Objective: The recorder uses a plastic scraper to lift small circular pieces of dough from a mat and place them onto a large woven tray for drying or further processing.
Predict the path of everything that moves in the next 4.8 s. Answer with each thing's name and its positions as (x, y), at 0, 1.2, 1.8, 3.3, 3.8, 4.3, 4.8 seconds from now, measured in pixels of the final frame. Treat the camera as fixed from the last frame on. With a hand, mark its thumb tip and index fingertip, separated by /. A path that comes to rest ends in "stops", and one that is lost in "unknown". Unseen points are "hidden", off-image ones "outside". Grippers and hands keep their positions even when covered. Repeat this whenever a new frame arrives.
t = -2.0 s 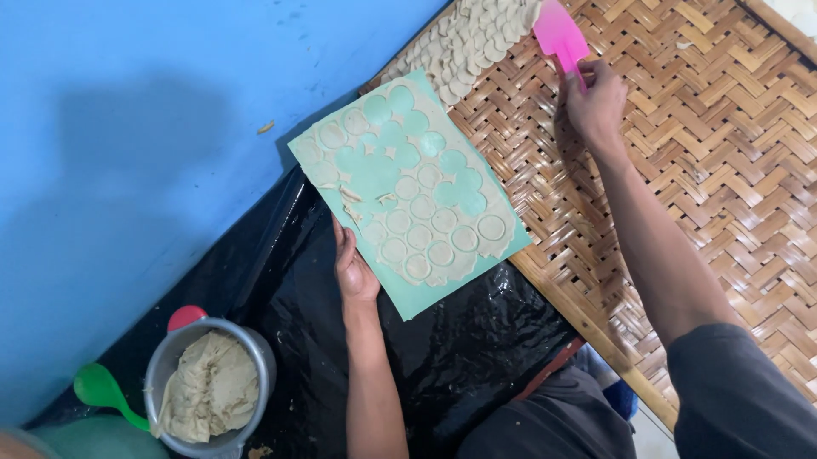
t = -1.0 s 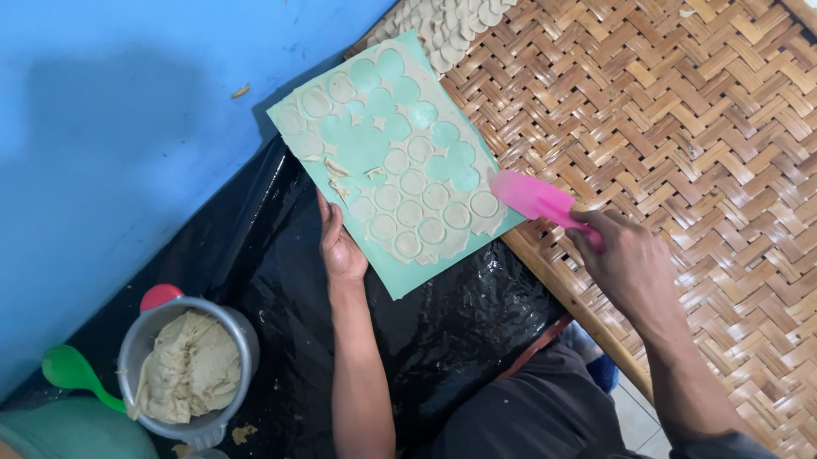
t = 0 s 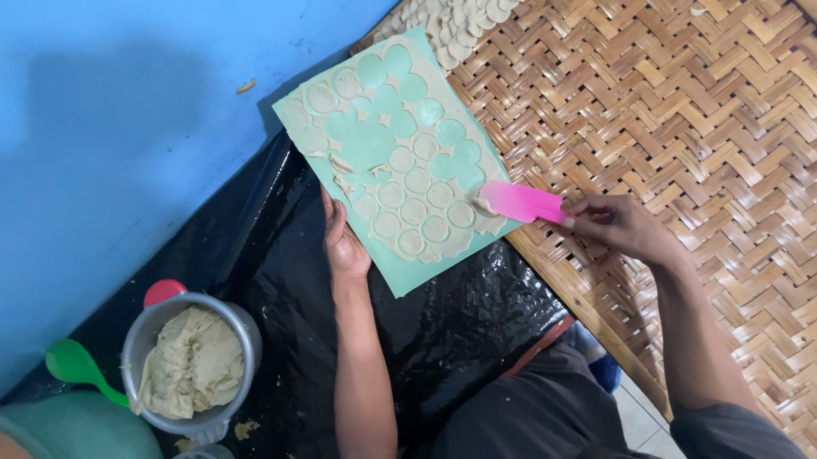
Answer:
pink plastic scraper: (527, 204) outside outside (514, 199) (502, 211) (565, 80) outside
small dough disc: (483, 204) outside hidden hidden hidden hidden hidden
small dough disc: (461, 214) (461, 214) (461, 214) (461, 214) (460, 219) (526, 59) outside
right hand: (570, 226)/(565, 217) (598, 4)/(596, 13) (624, 23)/(631, 5) (551, 221)/(553, 205) (546, 225)/(544, 212) (584, 125)/(584, 120) (612, 5)/(620, 4)

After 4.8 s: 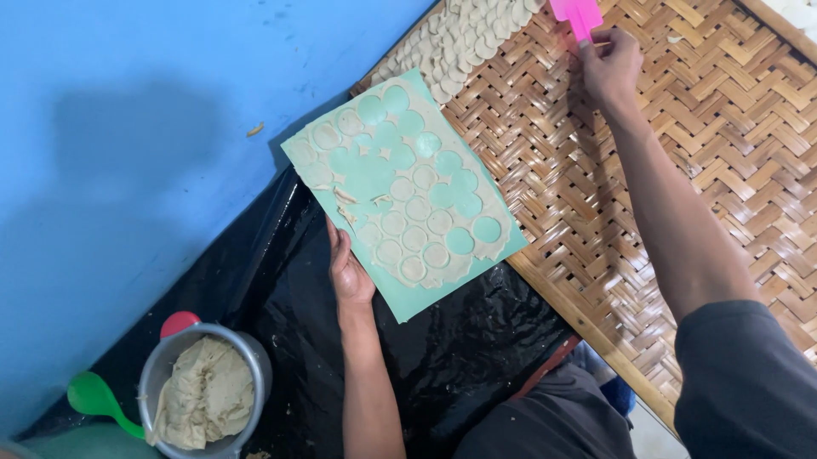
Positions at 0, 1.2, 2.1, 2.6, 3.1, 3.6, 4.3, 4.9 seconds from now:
pink plastic scraper: (578, 13) (491, 219) (482, 226) (483, 224) (494, 213) (483, 246) (481, 256) (477, 259)
small dough disc: (435, 255) (435, 255) (435, 255) (435, 255) (435, 255) (435, 255) (435, 255) (426, 272)
right hand: (587, 39)/(594, 38) (523, 245)/(524, 229) (519, 249)/(519, 235) (527, 244)/(522, 243) (530, 238)/(530, 233) (519, 268)/(522, 253) (515, 280)/(518, 267) (519, 272)/(519, 266)

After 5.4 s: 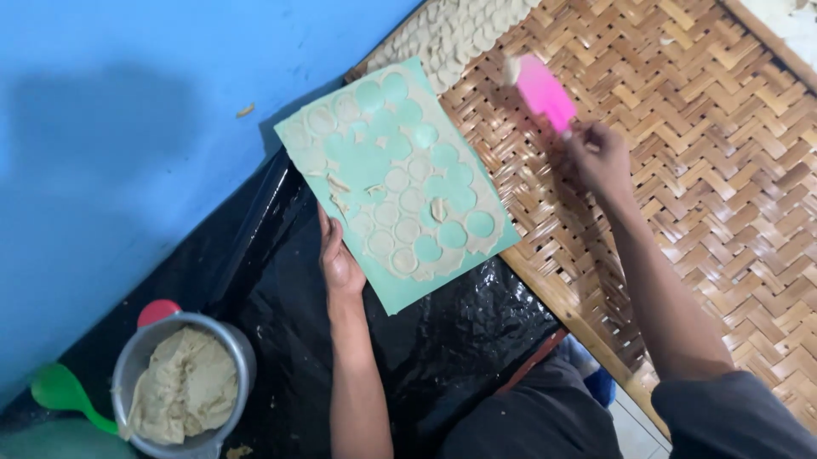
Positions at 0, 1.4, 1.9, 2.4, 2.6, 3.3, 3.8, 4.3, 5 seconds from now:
pink plastic scraper: (546, 93) (468, 209) (450, 253) (448, 256) (445, 257) (454, 232) (580, 51) outside (553, 58)
small dough disc: (403, 261) (403, 261) (403, 261) (403, 261) (403, 261) (409, 234) (548, 23) outside hidden
right hand: (563, 136)/(566, 135) (510, 235)/(507, 220) (492, 275)/(487, 258) (489, 276)/(486, 261) (483, 275)/(481, 260) (495, 255)/(491, 250) (587, 93)/(588, 91) (592, 29)/(594, 37) (574, 104)/(578, 91)

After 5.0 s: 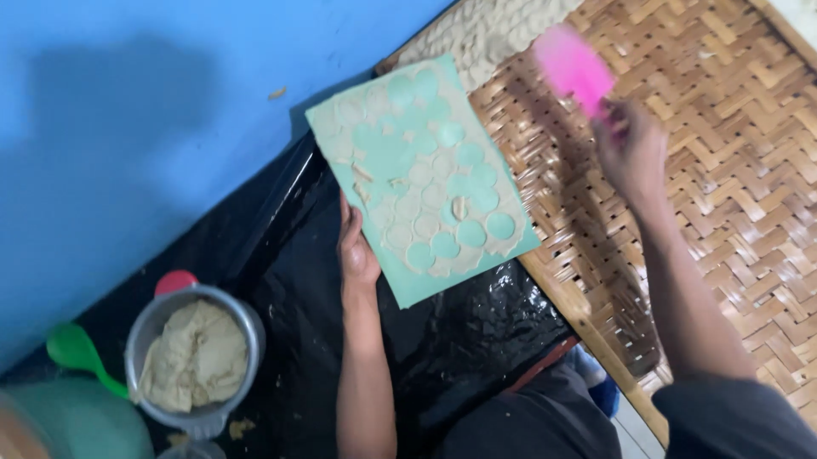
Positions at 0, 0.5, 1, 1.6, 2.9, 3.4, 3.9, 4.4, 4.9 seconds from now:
pink plastic scraper: (581, 71) (464, 238) (453, 246) (450, 250) (533, 134) (634, 8) (637, 6) (588, 80) (477, 241)
green mat with rolled dough: (424, 180) (429, 182) (424, 188) (424, 188) (422, 191) (426, 202) (425, 200) (427, 193) (422, 198)
small dough disc: (398, 236) (398, 236) (398, 236) (398, 236) (494, 111) outside outside hidden hidden
left hand: (357, 207)/(350, 177) (363, 216)/(356, 188) (360, 224)/(353, 196) (360, 225)/(352, 197) (361, 218)/(351, 187) (363, 224)/(355, 195) (362, 223)/(352, 194) (363, 222)/(355, 192) (361, 229)/(351, 201)
right hand: (599, 120)/(604, 106) (498, 264)/(500, 248) (484, 272)/(486, 257) (484, 274)/(483, 259) (560, 177)/(555, 171) (635, 42)/(648, 44) (643, 33)/(653, 29) (611, 121)/(615, 115) (515, 270)/(513, 253)

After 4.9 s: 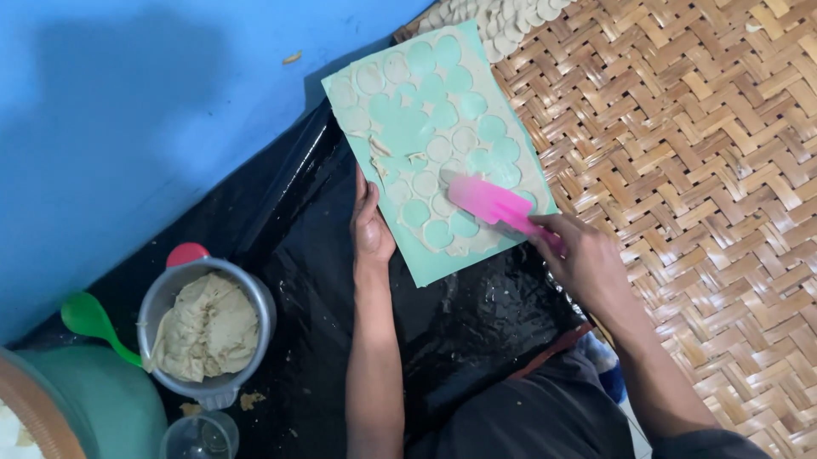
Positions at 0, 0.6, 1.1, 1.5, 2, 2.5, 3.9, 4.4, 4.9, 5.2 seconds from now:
pink plastic scraper: (497, 204) (499, 213) (506, 217) (499, 217) (494, 226) (495, 230) (488, 209) (560, 131) outside outside
small dough disc: (443, 204) (443, 204) (443, 204) (443, 204) (443, 204) (443, 204) (444, 205) (521, 109) outside outside
right hand: (535, 238)/(535, 220) (534, 249)/(533, 231) (541, 255)/(543, 238) (537, 254)/(537, 236) (536, 254)/(534, 239) (546, 262)/(541, 245) (527, 240)/(529, 226) (591, 175)/(589, 176) (708, 5)/(721, 6) outside

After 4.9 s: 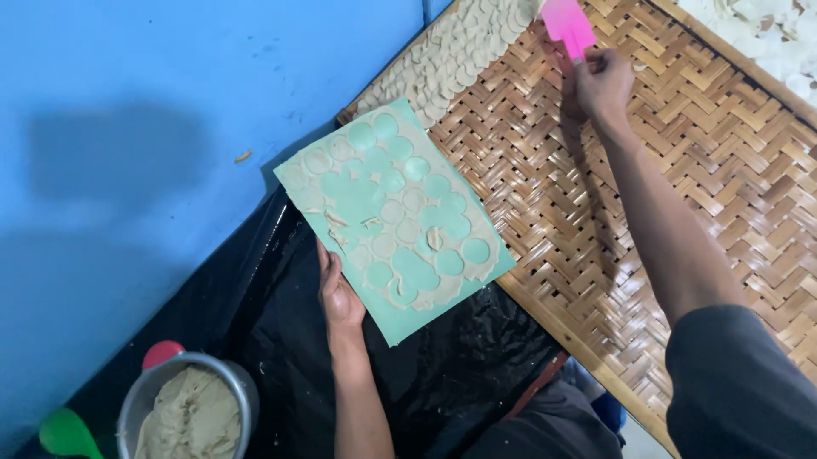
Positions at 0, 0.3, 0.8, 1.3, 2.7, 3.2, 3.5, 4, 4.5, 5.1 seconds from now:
pink plastic scraper: (569, 26) (568, 15) (583, 5) (479, 175) (410, 252) (421, 231) (417, 247) (414, 248) (407, 252) (434, 151)
green mat with rolled dough: (396, 221) (395, 225) (396, 221) (378, 226) (343, 278) stops
small dough disc: (434, 238) (434, 238) (434, 238) (416, 249) (382, 297) (385, 294) stops
small dough disc: (414, 200) (414, 200) (414, 200) (397, 209) (357, 261) (360, 259) (362, 257) (375, 254) (375, 256) (401, 142)
left hand: (335, 253)/(324, 225) (335, 258)/(323, 231) (336, 256)/(326, 227) (317, 266)/(308, 239) (288, 324)/(275, 300) stops
right hand: (579, 58)/(589, 57) (573, 35)/(582, 35) (600, 34)/(603, 23) (510, 211)/(512, 198) (448, 271)/(450, 256) (459, 255)/(460, 244) (454, 268)/(453, 254) (447, 264)/(450, 250) (454, 269)/(451, 268) (460, 178)/(465, 173)

